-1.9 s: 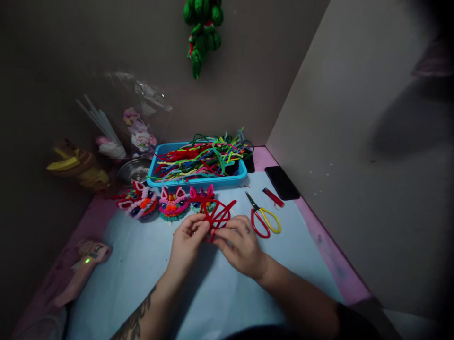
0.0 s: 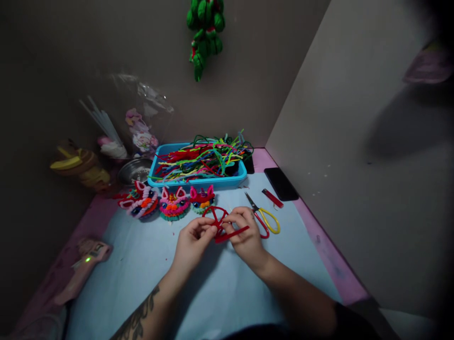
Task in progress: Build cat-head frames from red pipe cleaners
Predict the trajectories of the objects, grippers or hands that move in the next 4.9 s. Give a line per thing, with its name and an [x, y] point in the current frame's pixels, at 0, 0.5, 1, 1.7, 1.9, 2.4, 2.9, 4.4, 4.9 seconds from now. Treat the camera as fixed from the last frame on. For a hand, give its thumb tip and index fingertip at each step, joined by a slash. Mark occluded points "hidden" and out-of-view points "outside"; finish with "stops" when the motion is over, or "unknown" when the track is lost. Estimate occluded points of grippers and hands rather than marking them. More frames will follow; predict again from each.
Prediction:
left hand: [219, 228]/[215, 224] [219, 228]/[214, 223] [219, 229]/[214, 224] [218, 230]/[213, 223] [218, 230]/[214, 224] [214, 227]/[213, 223] [215, 228]/[213, 224] [210, 221]/[206, 216] [214, 226]/[209, 215]
right hand: [227, 223]/[223, 222] [228, 227]/[221, 226] [228, 225]/[223, 225] [229, 228]/[221, 224] [228, 227]/[222, 227] [222, 228]/[219, 227] [224, 227]/[218, 227] [222, 244]/[228, 218] [224, 231]/[220, 229]

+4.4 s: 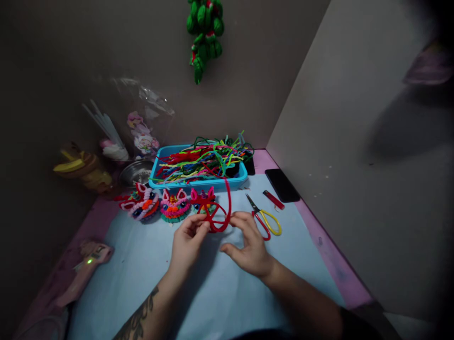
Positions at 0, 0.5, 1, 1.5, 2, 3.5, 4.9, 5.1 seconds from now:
left hand: [210, 223]/[206, 218] [215, 228]/[210, 216] [215, 228]/[210, 221] [214, 228]/[209, 224] [216, 231]/[213, 229] [217, 227]/[208, 219] [213, 227]/[211, 220] [211, 225]/[209, 218]
right hand: [223, 247]/[228, 220] [224, 233]/[221, 231] [222, 236]/[219, 235] [224, 231]/[223, 231] [225, 228]/[225, 230] [224, 223]/[224, 229] [229, 219]/[230, 221] [236, 212]/[238, 210]

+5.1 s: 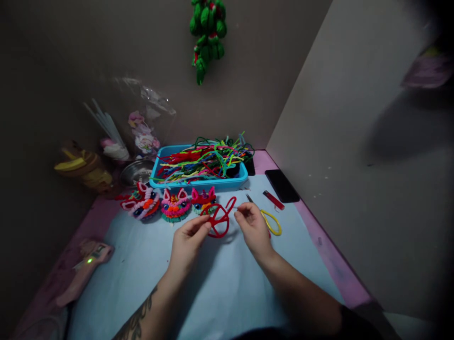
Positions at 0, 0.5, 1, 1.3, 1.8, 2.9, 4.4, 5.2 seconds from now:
left hand: [212, 224]/[210, 218] [213, 227]/[212, 221] [212, 227]/[212, 221] [211, 226]/[211, 220] [214, 228]/[216, 223] [214, 230]/[218, 224] [223, 234]/[210, 211] [216, 225]/[212, 220]
right hand: [237, 212]/[239, 210] [241, 210]/[245, 205] [241, 208]/[243, 206] [244, 213]/[247, 211] [234, 219]/[236, 218] [223, 229]/[222, 230] [228, 231]/[222, 228] [224, 236]/[216, 236]

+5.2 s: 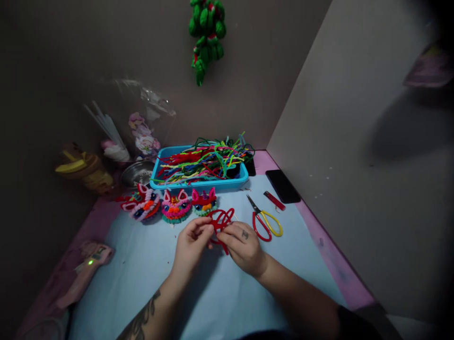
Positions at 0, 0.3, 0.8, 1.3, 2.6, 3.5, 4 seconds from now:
red pipe cleaner wheel frame: [219, 224] [217, 222] [214, 222] [218, 227] [220, 227] [214, 222] [210, 220]
right hand: [225, 237]/[216, 238] [222, 249]/[211, 249] [224, 267]/[208, 271] [229, 233]/[221, 230] [227, 232]/[222, 228] [223, 245]/[217, 246] [231, 264]/[216, 269]

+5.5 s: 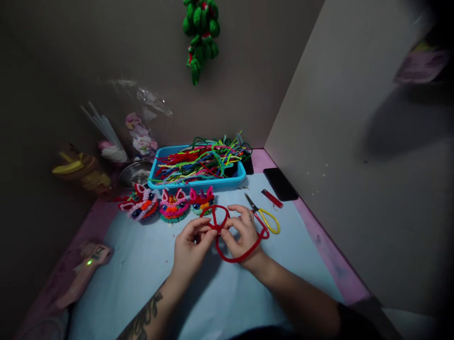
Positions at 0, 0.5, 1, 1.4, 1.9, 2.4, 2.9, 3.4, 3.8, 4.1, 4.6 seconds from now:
left hand: [215, 231]/[210, 221] [218, 231]/[210, 221] [217, 231]/[209, 221] [216, 228]/[207, 218] [215, 229]/[207, 220] [215, 229]/[207, 221] [213, 225]/[202, 219] [219, 231]/[206, 222] [214, 226]/[201, 217] [211, 224]/[198, 219] [215, 227]/[202, 219]
right hand: [225, 230]/[225, 233] [225, 229]/[223, 232] [225, 229]/[222, 230] [224, 230]/[221, 230] [226, 228]/[221, 230] [220, 230]/[222, 237] [218, 236]/[218, 235] [226, 223]/[225, 222] [224, 226]/[222, 228] [219, 235]/[215, 236] [221, 230]/[220, 229]

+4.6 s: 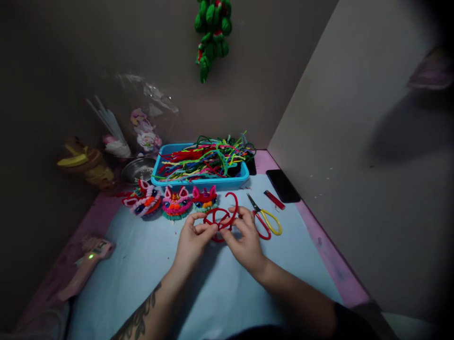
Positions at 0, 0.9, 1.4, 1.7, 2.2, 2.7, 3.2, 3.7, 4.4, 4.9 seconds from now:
left hand: [219, 225]/[205, 217] [213, 220]/[196, 215] [213, 221]/[197, 215] [218, 225]/[202, 216] [211, 221]/[206, 216] [218, 226]/[209, 218] [218, 226]/[205, 217] [213, 223]/[201, 209] [221, 227]/[207, 213] [220, 230]/[221, 227]
right hand: [224, 228]/[224, 228] [225, 226]/[222, 221] [223, 228]/[221, 232] [221, 230]/[220, 233] [229, 223]/[228, 226] [225, 226]/[225, 222] [224, 225]/[223, 224] [228, 218]/[227, 224] [226, 221]/[225, 225] [225, 222]/[225, 225]

